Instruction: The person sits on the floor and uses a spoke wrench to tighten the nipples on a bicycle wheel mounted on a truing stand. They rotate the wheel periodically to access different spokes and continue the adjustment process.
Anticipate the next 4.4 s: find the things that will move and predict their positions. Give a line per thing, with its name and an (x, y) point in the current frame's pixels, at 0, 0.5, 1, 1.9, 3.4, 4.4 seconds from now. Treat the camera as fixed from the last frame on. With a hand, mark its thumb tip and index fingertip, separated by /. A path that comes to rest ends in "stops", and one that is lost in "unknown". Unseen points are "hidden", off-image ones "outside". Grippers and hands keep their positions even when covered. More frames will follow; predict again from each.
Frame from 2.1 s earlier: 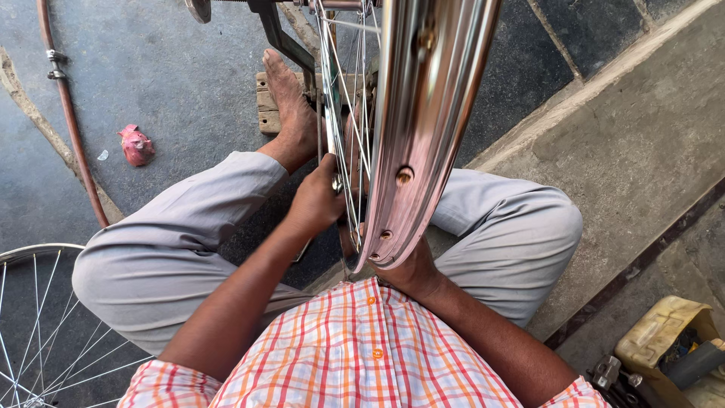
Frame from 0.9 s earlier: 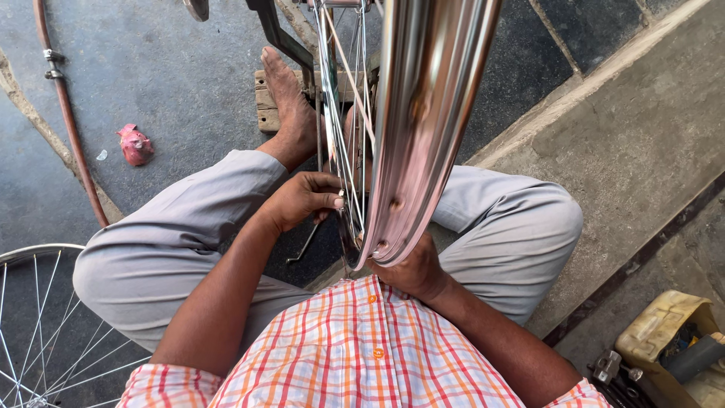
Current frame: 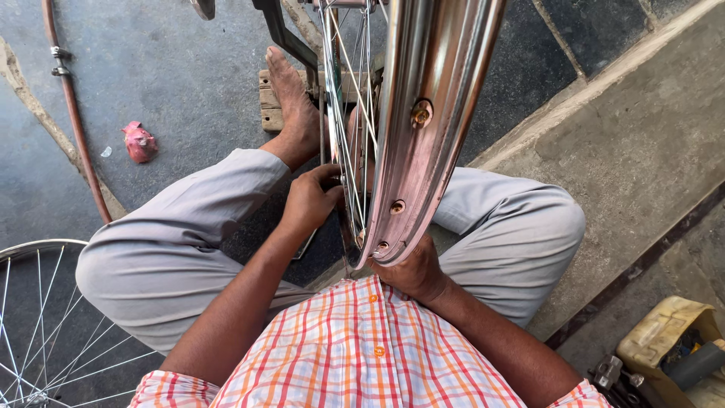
chrome spoked bicycle wheel: (402, 119) (402, 122) (403, 124) (398, 129) outside (380, 174)
small metal spoke wrench: (341, 181) (342, 188) (349, 209) hidden (375, 204) (457, 196)
left hand: (341, 189)/(341, 169) (344, 192)/(352, 183) (345, 208)/(366, 201) (348, 196)/(350, 173) (329, 210)/(328, 206) (347, 253)/(337, 244)
right hand: (362, 257)/(375, 238) (364, 258)/(374, 251) (369, 269)/(374, 252) (365, 264)/(372, 250) (374, 202)/(372, 197) (444, 199)/(444, 189)

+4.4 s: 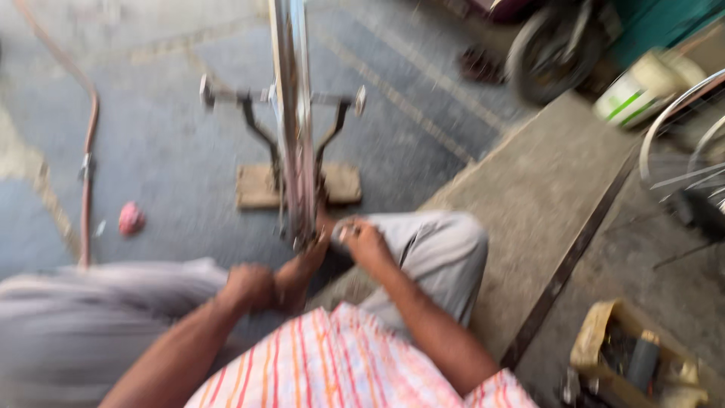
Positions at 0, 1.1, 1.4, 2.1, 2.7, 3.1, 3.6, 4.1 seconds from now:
small metal spoke wrench: (352, 231) (354, 250) (349, 246) (347, 249) hidden hidden hidden hidden
left hand: (273, 300)/(264, 295) (297, 318)/(293, 311) (302, 316)/(298, 307) (304, 318)/(300, 307) stops
right hand: (342, 233)/(343, 228) (344, 257)/(348, 242) (342, 257)/(341, 243) (341, 256)/(341, 246) (344, 254)/(346, 251) (341, 252)/(343, 251) (345, 249)/(343, 251) (347, 247)/(343, 250)

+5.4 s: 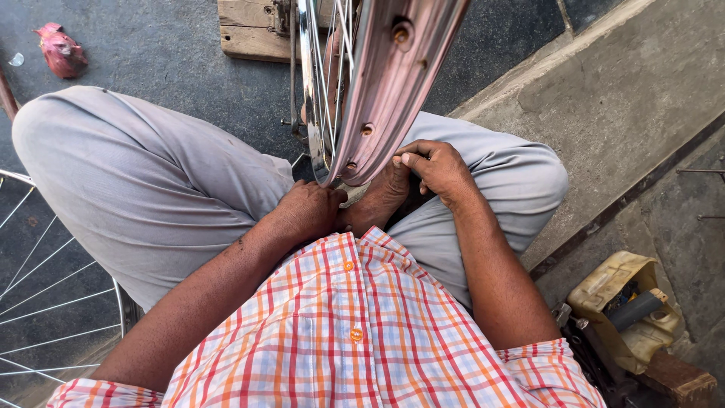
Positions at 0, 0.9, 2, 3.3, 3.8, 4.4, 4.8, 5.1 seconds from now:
chrome spoked bicycle wheel: (374, 79) (374, 79) outside (433, 20) stops
right hand: (402, 157)/(397, 157) (397, 151)/(397, 156) outside outside (372, 152)/(375, 150) (362, 136)/(362, 122) (356, 140)/(351, 126) (352, 141)/(347, 127)

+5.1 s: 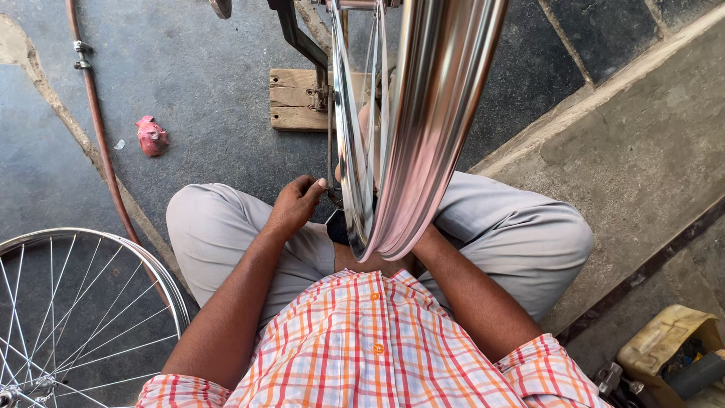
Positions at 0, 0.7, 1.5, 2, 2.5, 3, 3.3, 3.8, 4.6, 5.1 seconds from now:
left hand: (324, 182)/(321, 191) (321, 189)/(321, 186) (315, 178)/(318, 185) (314, 199)/(313, 189) (343, 239)/(341, 223) (345, 238)/(343, 224) (345, 239)/(342, 223) (347, 240)/(344, 219) (348, 239)/(344, 226) (350, 245)/(347, 234)
right hand: (376, 189)/(372, 178) (370, 187)/(365, 176) (361, 187)/(355, 174) (375, 188)/(371, 176) (380, 187)/(376, 176) (376, 187)/(372, 175) (375, 187)/(371, 174) (376, 187)/(372, 175) (381, 183)/(377, 171) (384, 180)/(380, 167)

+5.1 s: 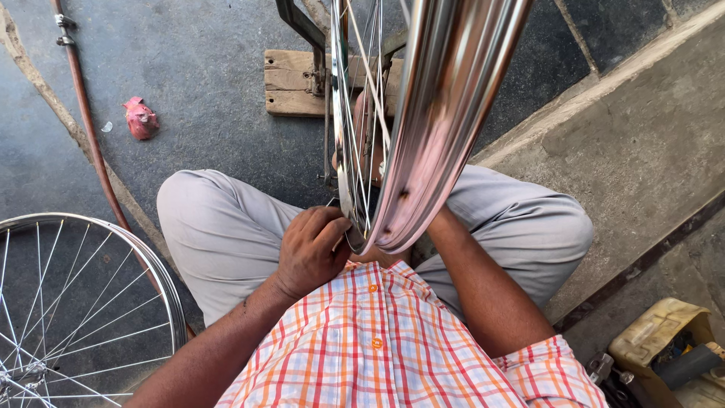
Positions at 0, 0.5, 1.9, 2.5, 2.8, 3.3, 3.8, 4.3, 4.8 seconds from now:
chrome spoked bicycle wheel: (415, 113) (407, 121) (339, 54) (344, 3) (355, 7) outside outside (397, 3) (391, 5)
small metal spoke wrench: hidden hidden hidden hidden hidden (328, 172) (337, 179) (341, 186) (330, 162)
left hand: (350, 234)/(347, 224) (347, 240)/(344, 230) (439, 196)/(441, 188) (395, 195)/(400, 198) (347, 213)/(352, 213) (338, 184)/(330, 168) (341, 189)/(339, 171) (337, 194)/(342, 178) (333, 170)/(335, 158)
right hand: (385, 169)/(382, 155) (364, 189)/(361, 177) unknown

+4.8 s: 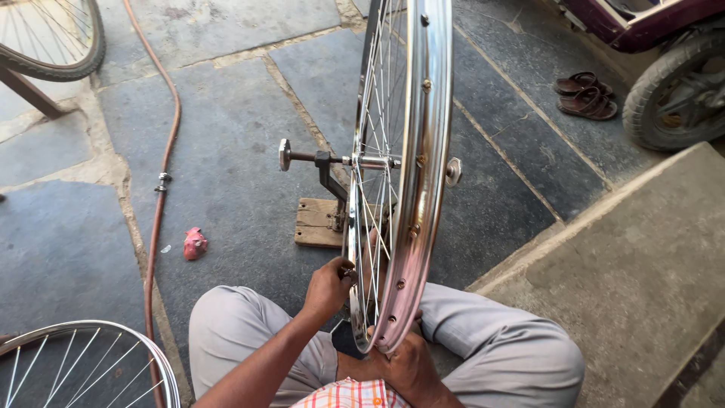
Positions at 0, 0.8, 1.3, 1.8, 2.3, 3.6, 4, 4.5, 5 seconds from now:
chrome spoked bicycle wheel: (399, 168) (399, 170) (397, 231) (399, 230) (403, 233) stops
small metal spoke wrench: (349, 273) (357, 306) (358, 297) (357, 295) (358, 280) (353, 275) stops
left hand: (351, 280)/(353, 270) (360, 298)/(370, 298) (361, 292)/(367, 296) (359, 295)/(366, 289) (365, 283)/(361, 275) (355, 282)/(351, 270) (352, 276)/(352, 268) (355, 279)/(351, 273) (358, 280)/(351, 270)

